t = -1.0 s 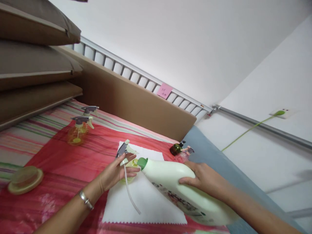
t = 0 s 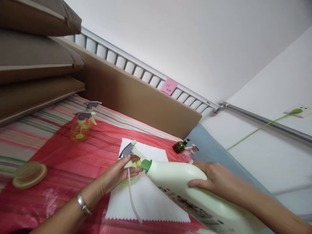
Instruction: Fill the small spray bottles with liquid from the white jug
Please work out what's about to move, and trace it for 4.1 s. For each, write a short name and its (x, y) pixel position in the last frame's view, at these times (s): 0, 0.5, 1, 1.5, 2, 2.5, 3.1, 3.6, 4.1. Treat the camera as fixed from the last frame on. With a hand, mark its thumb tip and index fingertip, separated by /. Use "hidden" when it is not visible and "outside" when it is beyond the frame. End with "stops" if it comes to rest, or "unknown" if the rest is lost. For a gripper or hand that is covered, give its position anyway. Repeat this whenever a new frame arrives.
right hand: (189, 181)/(193, 177) (189, 181)/(194, 176) (189, 180)/(196, 176) (188, 179)/(197, 175) (188, 178)/(195, 174) (188, 178)/(195, 174) (187, 178)/(194, 173) (187, 178)/(193, 172) (187, 177)/(192, 170)

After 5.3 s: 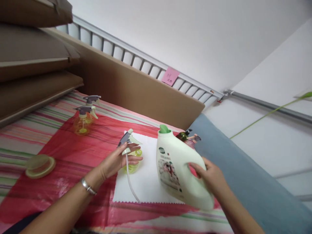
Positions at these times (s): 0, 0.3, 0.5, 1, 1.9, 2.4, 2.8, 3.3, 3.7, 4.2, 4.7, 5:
white jug with green spout: (179, 169) (167, 146) (161, 137) stops
grey trigger spray head with tube: (126, 139) (127, 140) (120, 132) (110, 126) (180, 166) (174, 137) (146, 146) (143, 149) (141, 149) (141, 148) (139, 149) (139, 150)
left hand: (127, 142)/(137, 144) (128, 142)/(139, 145) (119, 135)/(133, 138) (112, 130)/(123, 132) (139, 165)/(146, 174) (135, 171)/(135, 148) (135, 169)/(136, 150) (135, 169)/(135, 150) (137, 165)/(137, 149) (143, 157)/(142, 151) (142, 161)/(143, 152) (141, 160)/(143, 153)
right hand: (190, 162)/(191, 165) (175, 146)/(176, 149) (167, 141)/(168, 144) (171, 148)/(173, 146) (178, 165)/(176, 159) (175, 136)/(171, 130) (148, 146)/(144, 141) (144, 151)/(141, 145) (143, 151)/(140, 147) (143, 149)/(141, 148) (141, 150)/(139, 148) (141, 151)/(139, 149)

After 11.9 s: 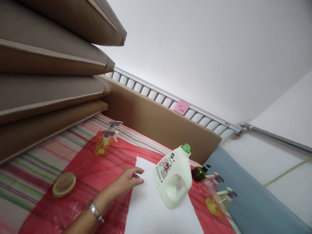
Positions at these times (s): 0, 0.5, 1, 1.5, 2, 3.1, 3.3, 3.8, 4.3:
yellow spray bottle body: (102, 147) (102, 147) (102, 147) (141, 188) (139, 210) (139, 210) (138, 210) (141, 208) (144, 207)
grey trigger spray head with tube: (110, 134) (110, 134) (109, 134) (159, 172) (151, 191) stops

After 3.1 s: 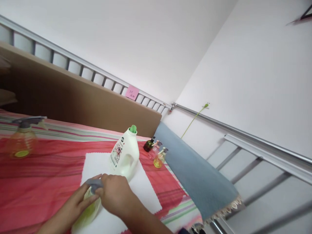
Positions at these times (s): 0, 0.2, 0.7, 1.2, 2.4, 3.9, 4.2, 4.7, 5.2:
yellow spray bottle body: (89, 209) (88, 210) (89, 207) (94, 203) (92, 206) (93, 208) (95, 209) (95, 206) (85, 207)
grey trigger spray head with tube: (95, 185) (94, 185) (99, 184) (97, 185) (105, 176) (98, 182) (99, 182) (94, 179) outside
left hand: (99, 193)/(101, 185) (100, 193)/(100, 187) (99, 196)/(99, 184) (103, 211)/(101, 186) (101, 205)/(99, 184) (102, 192)/(105, 188) (102, 193)/(103, 191) (99, 189)/(100, 184) (27, 173)/(33, 172)
right hand: (98, 192)/(102, 185) (98, 192)/(102, 186) (101, 189)/(104, 186) (95, 195)/(99, 186) (109, 185)/(105, 181) (85, 217)/(93, 189) (86, 217)/(93, 189) (84, 218)/(93, 188) (82, 222)/(94, 189)

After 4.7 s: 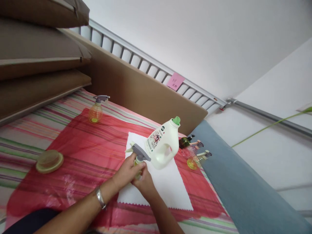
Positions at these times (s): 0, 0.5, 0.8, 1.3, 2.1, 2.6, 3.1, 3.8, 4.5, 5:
white jug with green spout: (163, 144) (163, 144) (163, 144) (163, 144) (171, 151) (195, 195) (192, 194) (197, 192) (204, 192) (205, 191)
yellow spray bottle body: (137, 174) (131, 171) (138, 165) (136, 165) (136, 165) (136, 165) (136, 167) (138, 169) stops
grey trigger spray head with tube: (140, 153) (95, 129) (108, 135) (118, 139) (119, 138) (122, 142) (130, 149) (132, 150) stops
left hand: (144, 162)/(144, 159) (108, 132)/(111, 132) (114, 134)/(118, 138) (126, 142)/(129, 146) (128, 143)/(130, 145) (130, 145)/(133, 148) (138, 152)/(144, 151) (139, 153)/(146, 153) (140, 155)/(147, 156) (140, 155)/(147, 156)
right hand: (130, 178)/(136, 160) (129, 180)/(136, 161) (137, 169)/(144, 157) (144, 170)/(149, 156) (181, 146)/(180, 150) (198, 180)/(197, 179) (190, 182)/(190, 177) (192, 177)/(194, 173) (196, 178)/(198, 171) (195, 177)/(201, 172)

